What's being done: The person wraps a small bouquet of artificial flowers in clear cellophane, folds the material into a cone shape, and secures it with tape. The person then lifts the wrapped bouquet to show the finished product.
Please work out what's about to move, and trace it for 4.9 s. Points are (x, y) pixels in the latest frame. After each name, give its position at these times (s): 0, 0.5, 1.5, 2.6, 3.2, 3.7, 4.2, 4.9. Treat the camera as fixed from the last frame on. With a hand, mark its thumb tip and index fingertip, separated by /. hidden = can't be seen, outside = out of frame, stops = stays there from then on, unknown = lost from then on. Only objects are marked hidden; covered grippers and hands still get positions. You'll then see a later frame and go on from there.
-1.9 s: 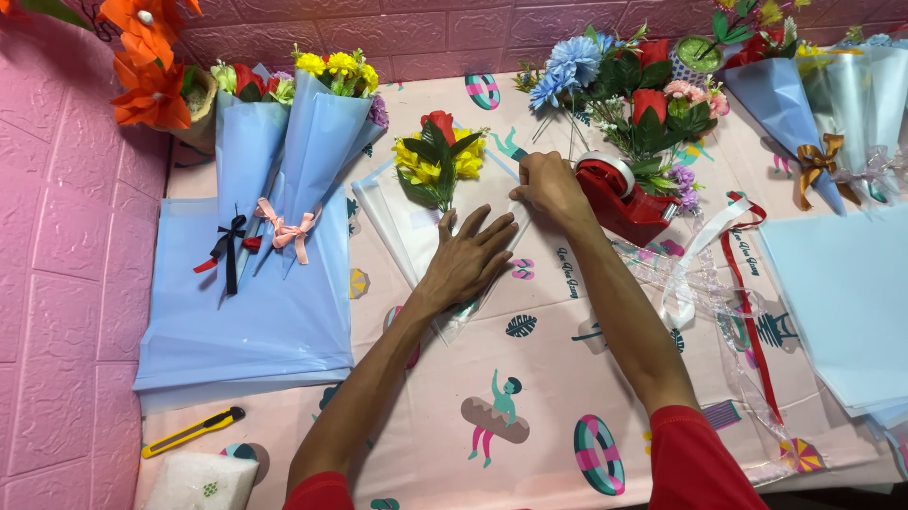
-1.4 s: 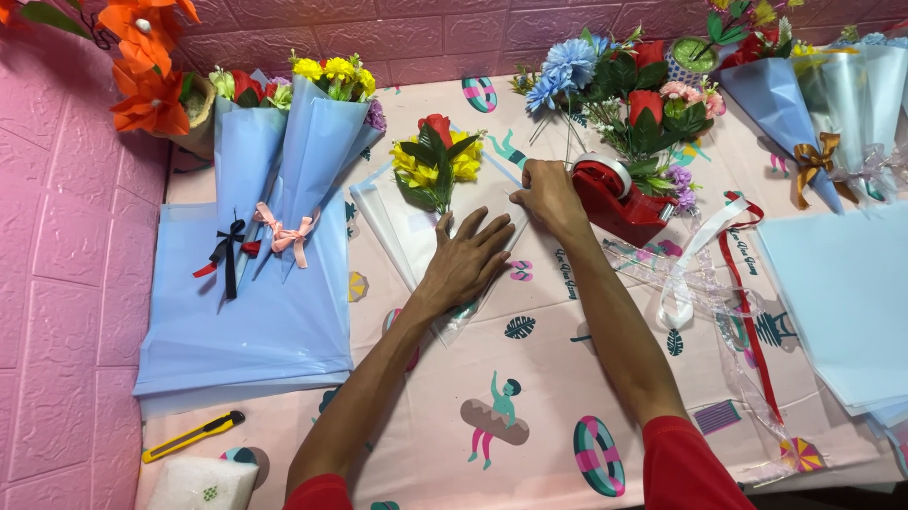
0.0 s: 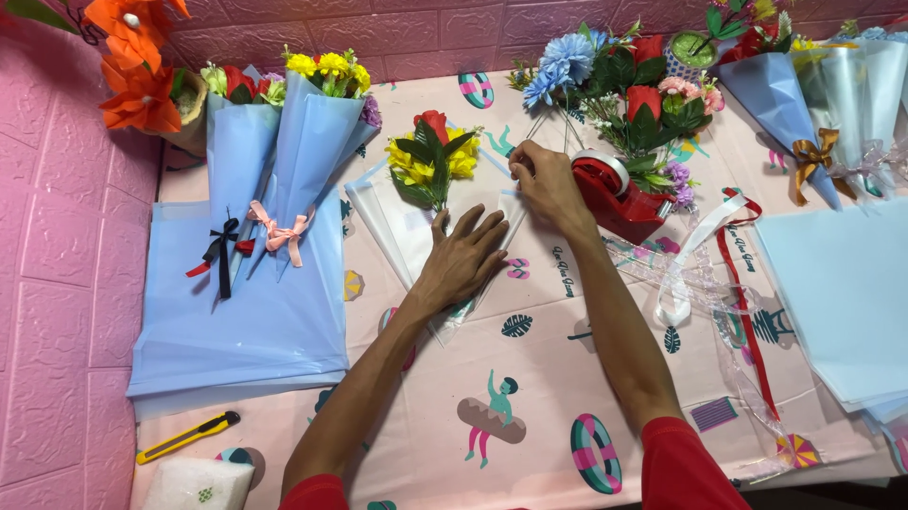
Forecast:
piece of clear tape: hidden hidden hidden (677, 166) (530, 181) hidden hidden hidden
right hand: (511, 167)/(511, 167) (707, 160)/(683, 185) (670, 196)/(672, 205) (668, 174)/(668, 160) (512, 194)/(509, 189) (513, 195)/(494, 177) (504, 194)/(501, 166) (505, 193)/(523, 168)

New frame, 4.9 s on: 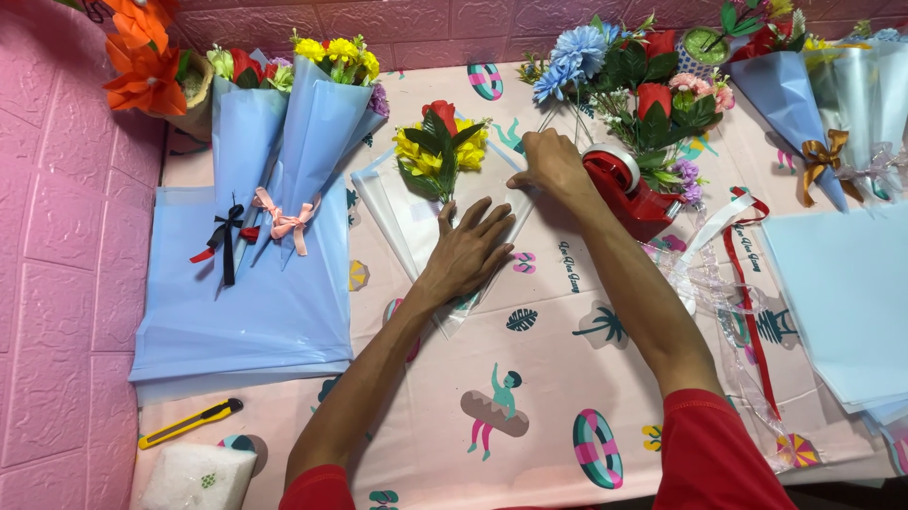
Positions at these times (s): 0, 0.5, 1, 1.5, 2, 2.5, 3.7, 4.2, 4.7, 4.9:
clear cellophane wrapping sheet: (431, 229) (433, 230) (434, 229) (437, 231) (436, 230) (437, 231) (450, 239) (448, 238) (434, 233) (435, 233)
left hand: (514, 245)/(518, 218) (514, 244)/(517, 217) (514, 243)/(518, 217) (513, 243)/(517, 218) (512, 244)/(514, 211) (501, 236)/(504, 203) (412, 184)/(393, 151) (429, 195)/(416, 162) (483, 243)/(471, 198) (477, 260)/(472, 215)
right hand: (514, 186)/(532, 161) (508, 180)/(531, 172) (533, 172)/(530, 179) (570, 207)/(545, 198) (513, 200)/(525, 181) (514, 195)/(520, 178) (508, 186)/(497, 181) (484, 176)/(484, 170) (483, 170)/(488, 165) (482, 169)/(486, 160)

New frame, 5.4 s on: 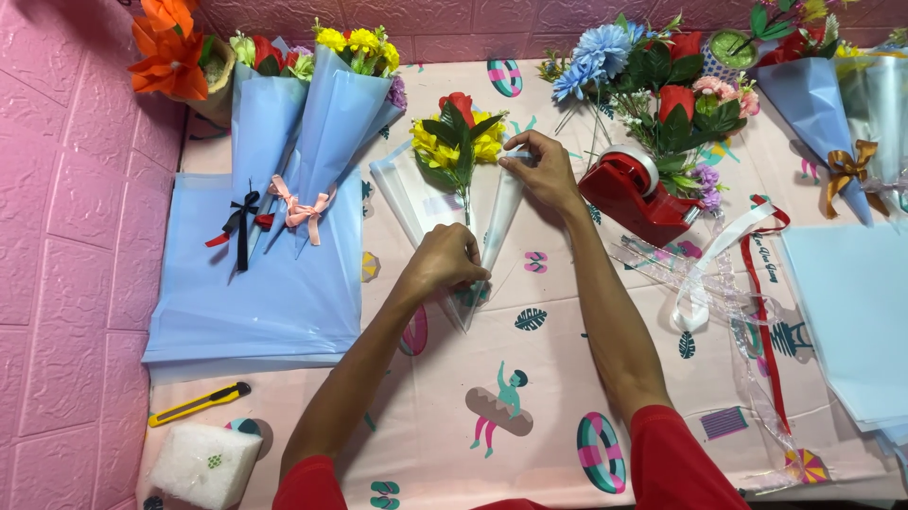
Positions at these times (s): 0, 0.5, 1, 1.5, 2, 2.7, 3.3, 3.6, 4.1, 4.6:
left hand: (485, 280)/(478, 271) (480, 285)/(480, 281) (488, 258)/(472, 245) (492, 258)/(494, 222) (490, 258)/(490, 222) (489, 261)/(489, 223) (488, 262)/(488, 224) (486, 263)/(488, 225) (488, 264)/(490, 224) (491, 274)/(496, 229)
right hand: (499, 163)/(503, 150) (509, 162)/(501, 146) (498, 166)/(494, 148) (497, 163)/(506, 144) (502, 158)/(508, 151) (521, 160)/(517, 148) (522, 161)/(516, 149) (525, 158)/(516, 144) (515, 154)/(515, 154) (502, 161)/(503, 162)

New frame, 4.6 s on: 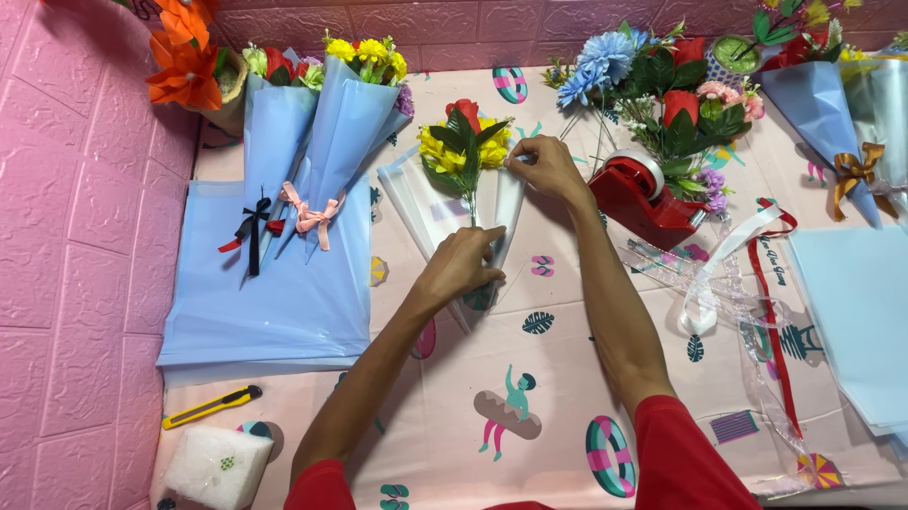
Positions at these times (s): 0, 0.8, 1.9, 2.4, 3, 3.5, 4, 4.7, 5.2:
clear cellophane wrapping sheet: (457, 224) (458, 227) (463, 236) (469, 234) (477, 242) (478, 246) (482, 245) (491, 243) (494, 249)
left hand: (498, 276)/(504, 232) (501, 281)/(488, 282) (443, 210)/(448, 197) (390, 173)/(397, 144) (442, 158)/(438, 156) (470, 148)/(463, 148) (481, 148)/(474, 151) (477, 152)/(477, 154) (474, 182)/(473, 145)
right hand: (508, 165)/(509, 166) (514, 155)/(511, 156) (510, 166)/(513, 162) (510, 164)/(515, 158) (497, 171)/(503, 168) (477, 171)/(482, 168) (481, 167)/(480, 165) (475, 165)/(477, 156) (478, 163)/(477, 155)

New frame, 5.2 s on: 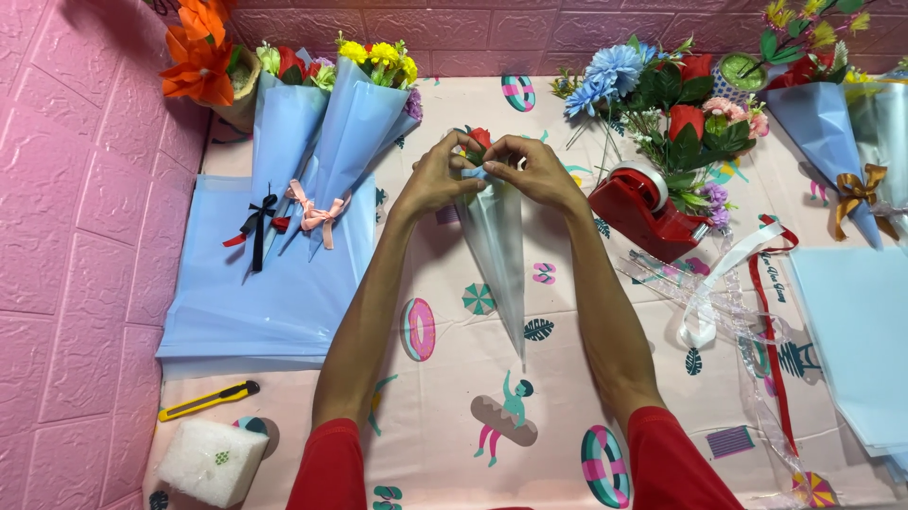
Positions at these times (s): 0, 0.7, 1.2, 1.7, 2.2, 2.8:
clear cellophane wrapping sheet: (497, 255) (489, 253) (490, 253) (482, 250) (481, 243) (484, 236)
left hand: (480, 188)/(481, 152) (474, 183)/(475, 146) (471, 179)/(473, 148) (479, 156)/(472, 147) (482, 188)/(471, 165) (481, 241)/(469, 240)

